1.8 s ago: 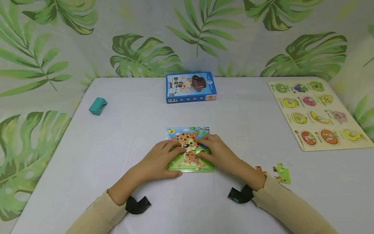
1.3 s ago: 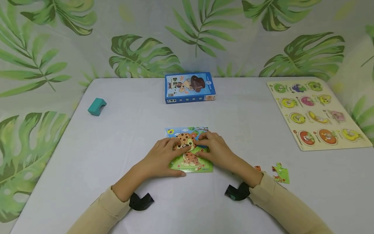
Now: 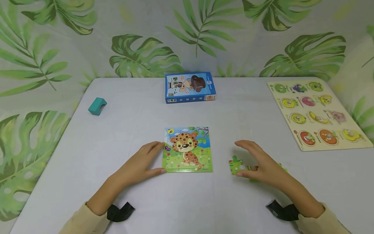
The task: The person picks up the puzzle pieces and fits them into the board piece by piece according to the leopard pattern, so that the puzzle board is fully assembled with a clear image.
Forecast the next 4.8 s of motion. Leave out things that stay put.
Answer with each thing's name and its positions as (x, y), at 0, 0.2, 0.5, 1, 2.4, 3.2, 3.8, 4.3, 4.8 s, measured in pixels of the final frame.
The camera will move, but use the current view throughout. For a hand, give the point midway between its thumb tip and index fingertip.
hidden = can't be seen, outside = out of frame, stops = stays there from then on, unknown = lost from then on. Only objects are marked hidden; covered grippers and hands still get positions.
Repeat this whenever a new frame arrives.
green grass corner puzzle piece: (237, 166) (237, 166) (237, 166) (238, 166) (203, 158) (175, 159) stops
right hand: (237, 158) (237, 160) (237, 162) (237, 164) (204, 156) (176, 158) (174, 160) (184, 161) (237, 158)

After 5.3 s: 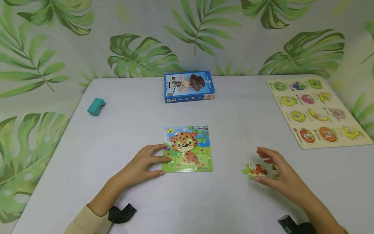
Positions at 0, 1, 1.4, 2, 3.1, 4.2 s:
leopard body puzzle piece: (255, 172) (255, 172) (254, 172) (227, 163) (188, 160) (188, 162)
right hand: (257, 163) (255, 171) (253, 172) (227, 164) (188, 161) (218, 157)

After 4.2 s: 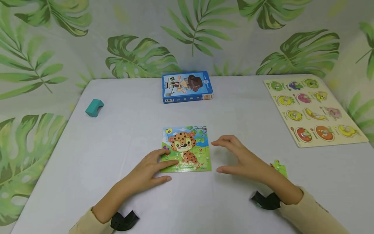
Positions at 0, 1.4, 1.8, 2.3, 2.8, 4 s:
green corner puzzle piece with orange patches: (279, 169) (279, 169) (279, 171) (278, 171) (278, 173) (202, 159)
right hand: (216, 156) (280, 168) (279, 169) (279, 170) (276, 171) (204, 157)

